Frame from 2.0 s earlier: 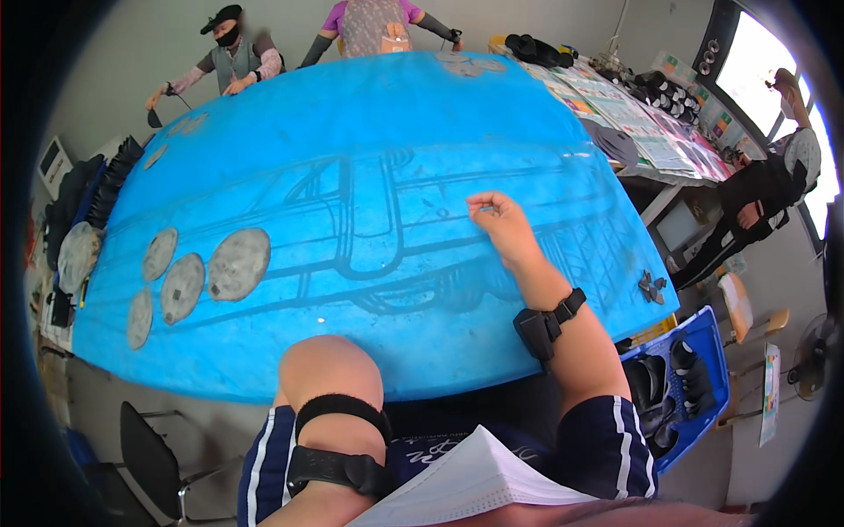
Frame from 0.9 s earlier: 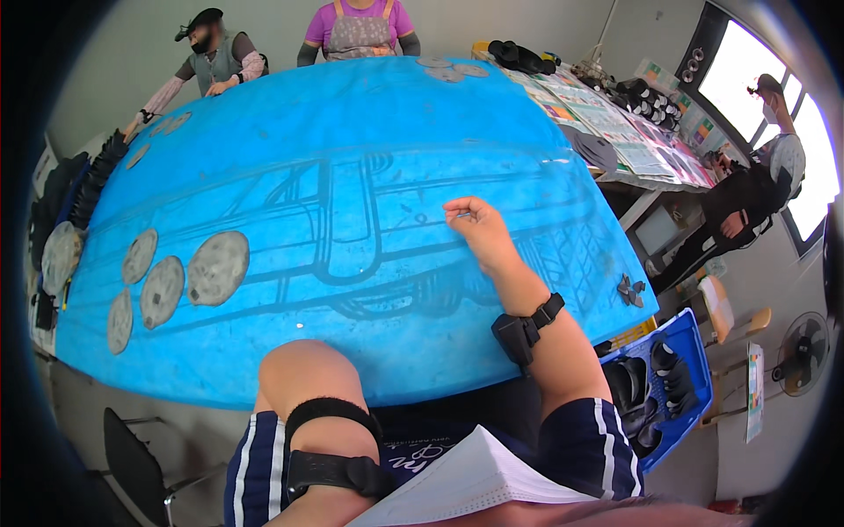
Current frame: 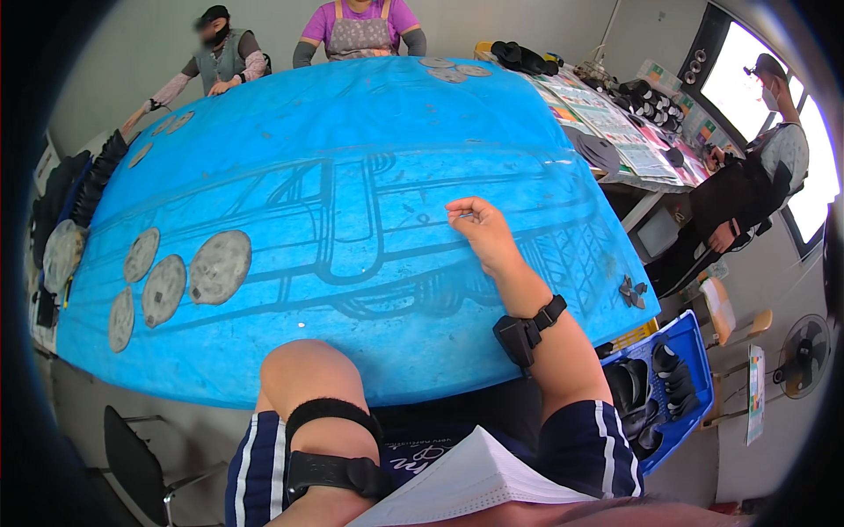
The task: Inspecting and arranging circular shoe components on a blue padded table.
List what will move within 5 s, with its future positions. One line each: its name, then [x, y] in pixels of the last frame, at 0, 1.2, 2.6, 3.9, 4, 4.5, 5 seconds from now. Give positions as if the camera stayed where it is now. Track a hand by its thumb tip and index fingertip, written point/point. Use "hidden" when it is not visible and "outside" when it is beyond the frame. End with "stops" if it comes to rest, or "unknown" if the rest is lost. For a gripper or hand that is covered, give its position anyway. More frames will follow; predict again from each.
left hand: outside outside outside [512, 390]/[534, 423] [534, 352]/[563, 359] [473, 457]/[496, 485] outside

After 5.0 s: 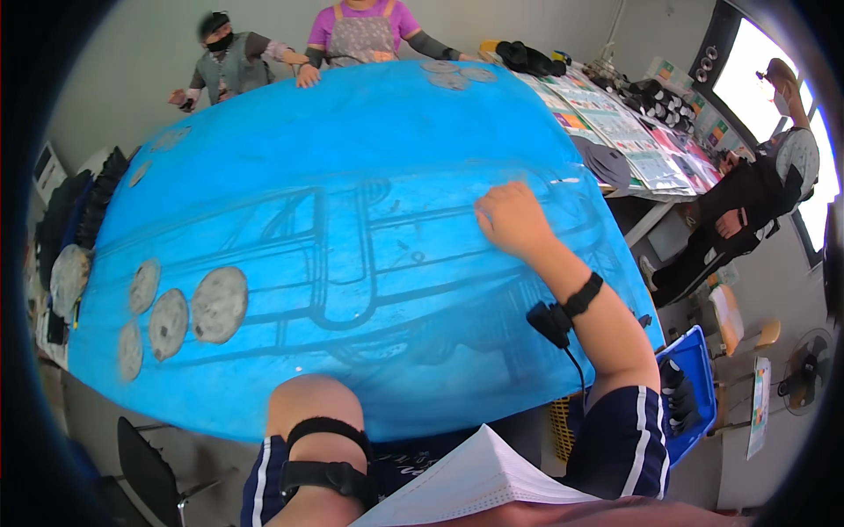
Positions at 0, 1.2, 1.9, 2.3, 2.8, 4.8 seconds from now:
right hand: [482, 214]/[484, 210] [453, 268]/[449, 251] [452, 270]/[446, 249] [445, 273]/[444, 244] unknown

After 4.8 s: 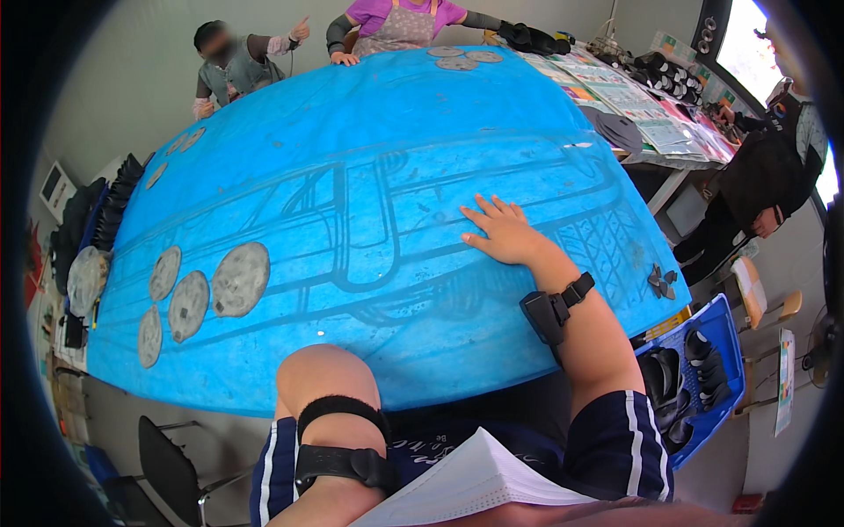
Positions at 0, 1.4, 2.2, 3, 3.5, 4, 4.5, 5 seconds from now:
left hand: outside outside outside outside [444, 477]/[457, 489] outside outside outside

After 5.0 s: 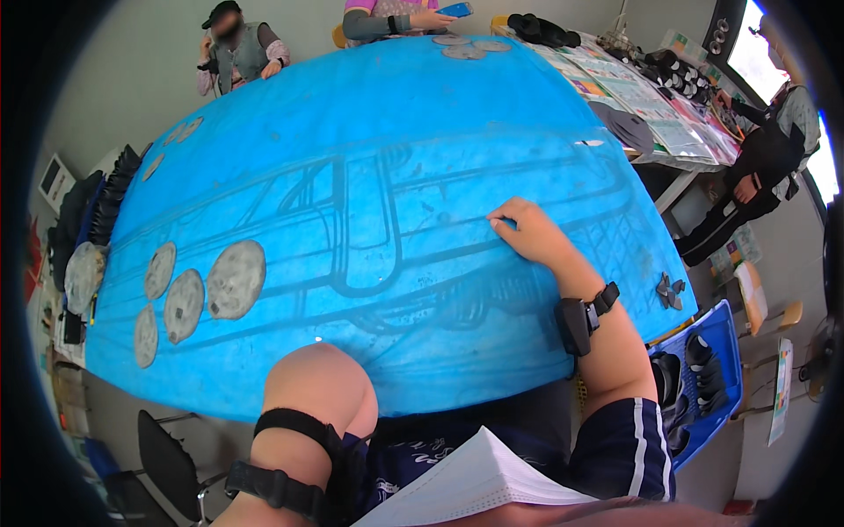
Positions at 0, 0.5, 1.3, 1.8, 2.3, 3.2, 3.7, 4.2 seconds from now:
right hand: [494, 225]/[491, 217] [497, 229]/[494, 209] [498, 227]/[496, 210] [496, 230]/[493, 208] [605, 184]/[614, 188] [470, 242]/[469, 220] stops

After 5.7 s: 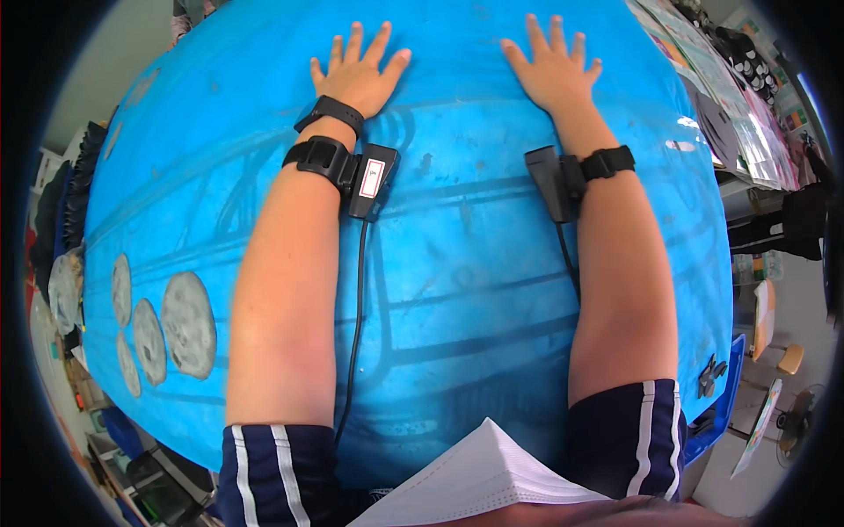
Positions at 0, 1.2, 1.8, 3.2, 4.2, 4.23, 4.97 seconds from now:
left hand: [407, 62]/[381, 29] [410, 63]/[396, 29] [437, 78]/[439, 51] [360, 67]/[331, 51] unknown
right hand: [499, 55]/[531, 20] [516, 55]/[533, 32] [474, 67]/[469, 44] unknown

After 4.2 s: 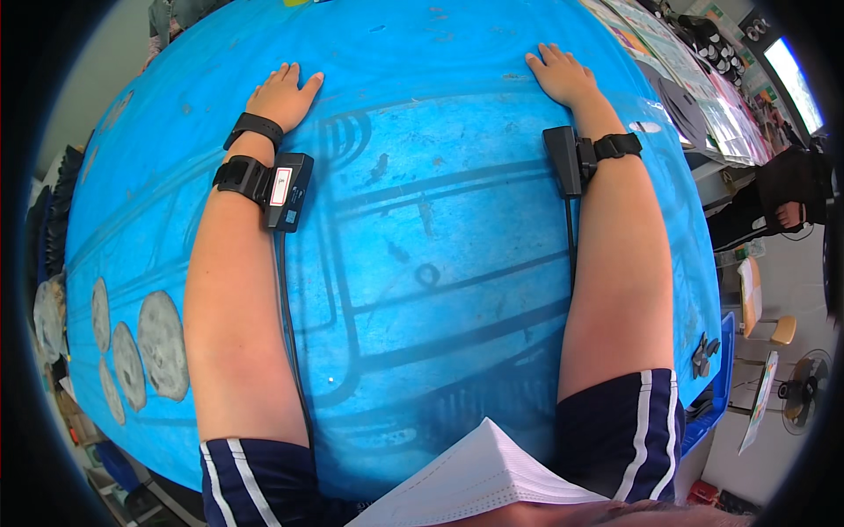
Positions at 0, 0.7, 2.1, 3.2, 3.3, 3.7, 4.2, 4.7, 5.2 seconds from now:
right hand: [527, 58]/[541, 43] [551, 61]/[568, 50] [518, 60]/[527, 44] unknown

